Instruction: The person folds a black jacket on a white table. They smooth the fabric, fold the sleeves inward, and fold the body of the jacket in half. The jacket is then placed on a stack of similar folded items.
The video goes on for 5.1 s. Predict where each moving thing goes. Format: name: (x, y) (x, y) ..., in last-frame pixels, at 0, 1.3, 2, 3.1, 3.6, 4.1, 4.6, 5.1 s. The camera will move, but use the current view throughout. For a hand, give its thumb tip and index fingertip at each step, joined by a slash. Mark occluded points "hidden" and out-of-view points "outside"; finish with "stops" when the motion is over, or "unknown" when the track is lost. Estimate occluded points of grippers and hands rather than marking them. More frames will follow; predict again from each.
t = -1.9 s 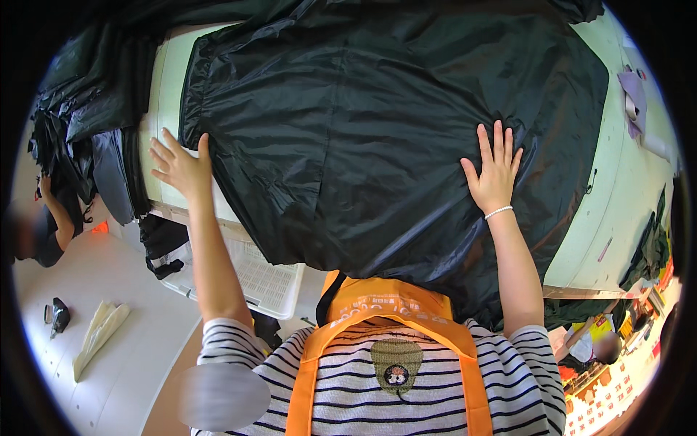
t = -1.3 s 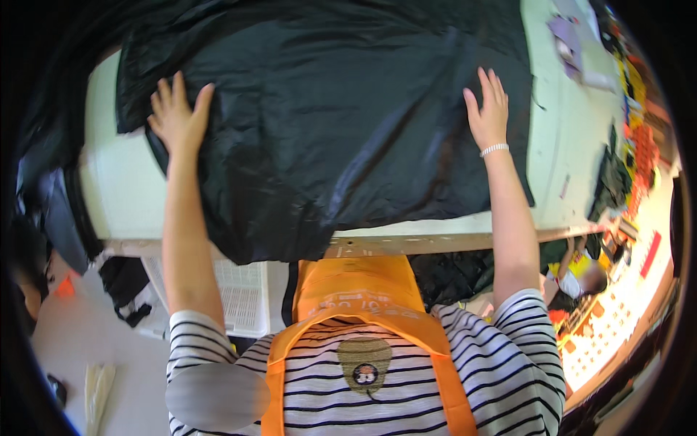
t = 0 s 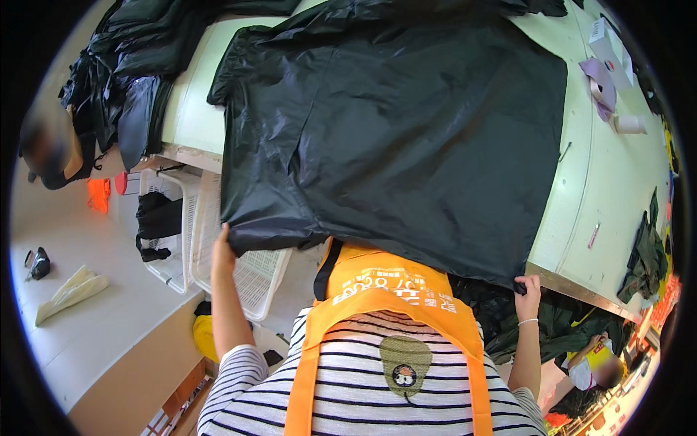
black jacket: (392, 136) (409, 107) (372, 115) (463, 108) (467, 106) (443, 91) (439, 103) (439, 102)
left hand: (224, 222)/(236, 225) (240, 134)/(232, 136) (246, 133)/(235, 135) (399, 111)/(400, 79) (397, 110)/(398, 77) (374, 33)/(365, 39) (378, 6)/outside (249, 71)/(222, 49)
right hand: (515, 288)/(522, 279) (543, 198)/(556, 196) (382, 185)/(391, 187) (566, 202)/(558, 205) (569, 165)/(571, 169) (553, 138)/(557, 123) (543, 82)/(542, 75) (563, 183)/(567, 172)

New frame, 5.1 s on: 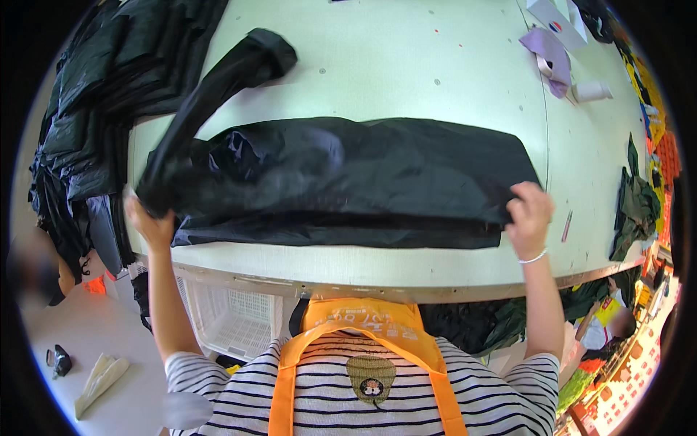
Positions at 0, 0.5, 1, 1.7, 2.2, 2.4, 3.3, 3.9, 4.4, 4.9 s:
black jacket: (348, 180) (335, 184) (338, 203) (278, 228) (299, 225) (309, 233) (367, 212) (388, 210) (385, 212) (368, 204)
left hand: (171, 201)/(140, 189) (199, 222)/(193, 210) (250, 251)/(242, 242) (247, 266)/(235, 238) (202, 174)/(199, 156) (201, 191)/(202, 187) (297, 226)/(282, 182) (369, 253)/(377, 205) (371, 252)/(382, 206) (453, 249)/(461, 208)
right hand: (512, 214)/(513, 207) (474, 235)/(467, 218) (474, 240)/(490, 231) (643, 165)/(639, 145) (578, 400)/(579, 390) outside/(582, 435) (510, 175)/(509, 190) (531, 246)/(528, 243) (510, 219)/(523, 220) (503, 226)/(507, 218)

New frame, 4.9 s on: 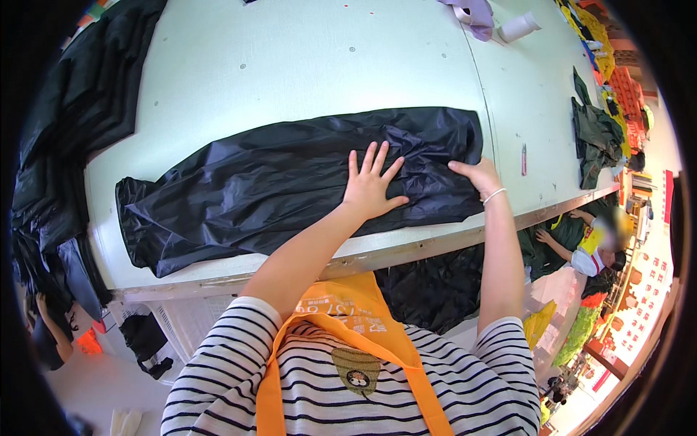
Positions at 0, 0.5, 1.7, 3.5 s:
black jacket: (310, 180) (258, 191) (250, 198) (143, 237)
left hand: (406, 201)/(403, 159) (276, 156)/(287, 164) (280, 162)/(285, 177) (96, 231)/(107, 203)
right hand: (451, 165)/(454, 158) (262, 211)/(287, 166) (318, 149)/(321, 114) (120, 167)/(124, 164)

